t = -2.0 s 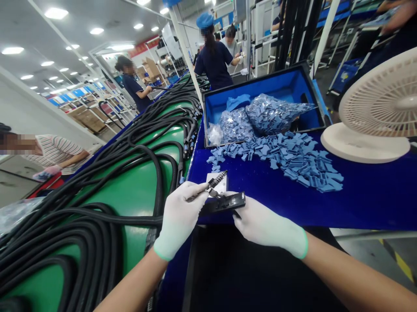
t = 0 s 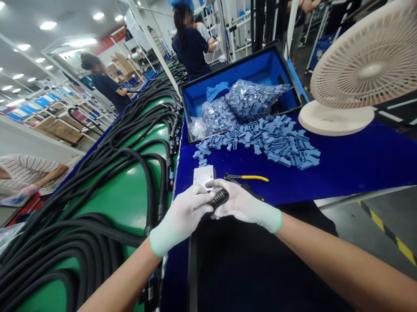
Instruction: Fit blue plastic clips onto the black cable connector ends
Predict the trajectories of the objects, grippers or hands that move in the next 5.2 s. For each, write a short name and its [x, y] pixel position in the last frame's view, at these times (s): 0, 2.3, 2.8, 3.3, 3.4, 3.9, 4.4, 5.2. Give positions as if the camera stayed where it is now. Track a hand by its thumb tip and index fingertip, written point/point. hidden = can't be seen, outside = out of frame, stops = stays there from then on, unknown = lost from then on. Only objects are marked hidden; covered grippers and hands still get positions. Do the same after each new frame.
black hose with connector end: [108, 229] [133, 149] [139, 161] [144, 171] [147, 167] [145, 173] stops
black hose with connector end: hidden hidden hidden hidden hidden [96, 223] [66, 250] [103, 234]
yellow and black pliers: [244, 180] hidden hidden hidden hidden hidden hidden [234, 183]
left hand: [211, 206]/[218, 200] [198, 151]/[197, 149] unknown

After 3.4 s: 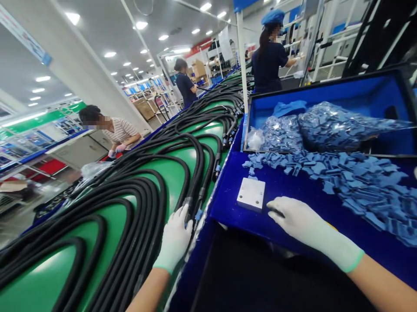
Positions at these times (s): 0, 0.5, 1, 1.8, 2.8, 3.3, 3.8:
black hose with connector end: hidden [156, 184] [146, 196] [179, 199] [176, 189] [188, 194] [186, 190]
yellow and black pliers: hidden hidden hidden [298, 210] [269, 210] [278, 208] [299, 206]
left hand: [190, 219]/[188, 205] [172, 212]/[166, 204] [138, 254]/[146, 237] [248, 221]/[251, 216] [250, 203]/[254, 199] [264, 190]/[270, 183] [273, 191]/[274, 184]
right hand: [271, 211]/[266, 209] [266, 211]/[262, 209] [244, 229]/[241, 217] [300, 230]/[302, 223] [280, 227]/[270, 225] [274, 217]/[270, 219] [297, 220]/[293, 221]

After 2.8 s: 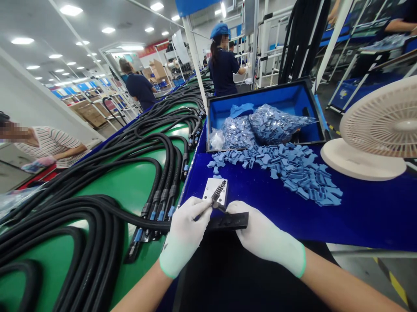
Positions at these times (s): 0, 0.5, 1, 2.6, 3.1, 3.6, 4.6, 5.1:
black hose with connector end: [117, 211] [132, 214] [130, 207] [128, 190] [131, 144] [142, 149] [148, 179] [148, 179]
black hose with connector end: hidden hidden hidden hidden hidden hidden [119, 217] [58, 219]
yellow and black pliers: [222, 209] [230, 205] [248, 197] [262, 196] stops
blue plastic clip: hidden hidden hidden hidden [245, 161] [215, 182] [152, 233] [152, 233]
left hand: [209, 205]/[214, 200] [220, 189]/[226, 182] [229, 189]/[231, 182] [187, 201]/[193, 199] [197, 163]/[195, 162] [206, 168]/[203, 166] [113, 300]/[110, 289] [114, 250]/[126, 244]
right hand: [238, 221]/[229, 222] [233, 213]/[230, 216] [252, 210]/[250, 212] [222, 229]/[221, 213] [249, 165]/[247, 159] [215, 185]/[216, 188] [205, 192]/[203, 191] [169, 301]/[158, 246]

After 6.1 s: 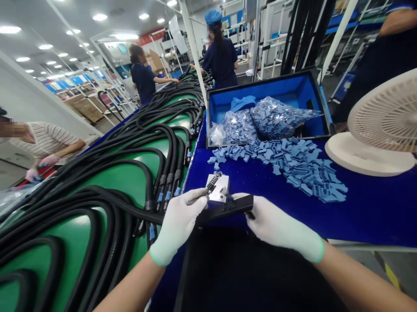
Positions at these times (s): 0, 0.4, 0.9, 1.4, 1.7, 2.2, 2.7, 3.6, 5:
black hose with connector end: [117, 202] [113, 201] [116, 200] [120, 197] [120, 197] [133, 194] [131, 193] [134, 208] hidden
yellow and black pliers: [234, 198] [219, 201] [224, 206] [227, 205] [226, 207] [232, 208] [249, 190] [270, 196] [270, 196]
left hand: [207, 198]/[209, 192] [204, 197]/[208, 190] [208, 203]/[211, 197] [208, 201]/[212, 195] [211, 201]/[215, 196] [225, 189]/[227, 180] [221, 192]/[222, 180] [241, 225]/[242, 200] unknown

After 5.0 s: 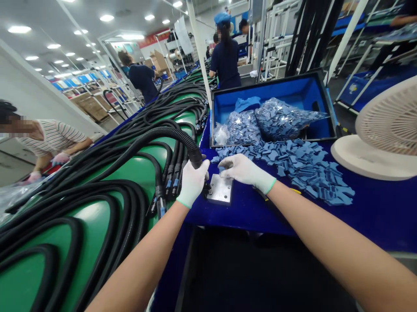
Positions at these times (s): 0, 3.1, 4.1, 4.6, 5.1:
black hose with connector end: hidden [106, 204] [142, 196] [133, 199] [122, 203]
yellow and black pliers: [274, 199] [247, 206] [228, 218] hidden hidden
blue plastic clip: [222, 169] [141, 255] stops
right hand: [223, 175]/[220, 169] [240, 214]/[236, 209] [243, 224]/[228, 226] unknown

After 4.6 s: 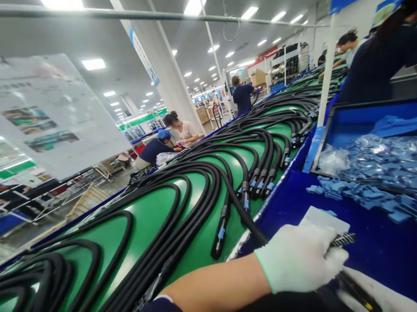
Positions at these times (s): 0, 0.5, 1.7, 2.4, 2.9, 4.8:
black hose with connector end: [245, 189] [243, 189] [248, 177] [245, 137] hidden hidden
blue plastic clip: hidden hidden hidden [332, 199] [364, 218] hidden

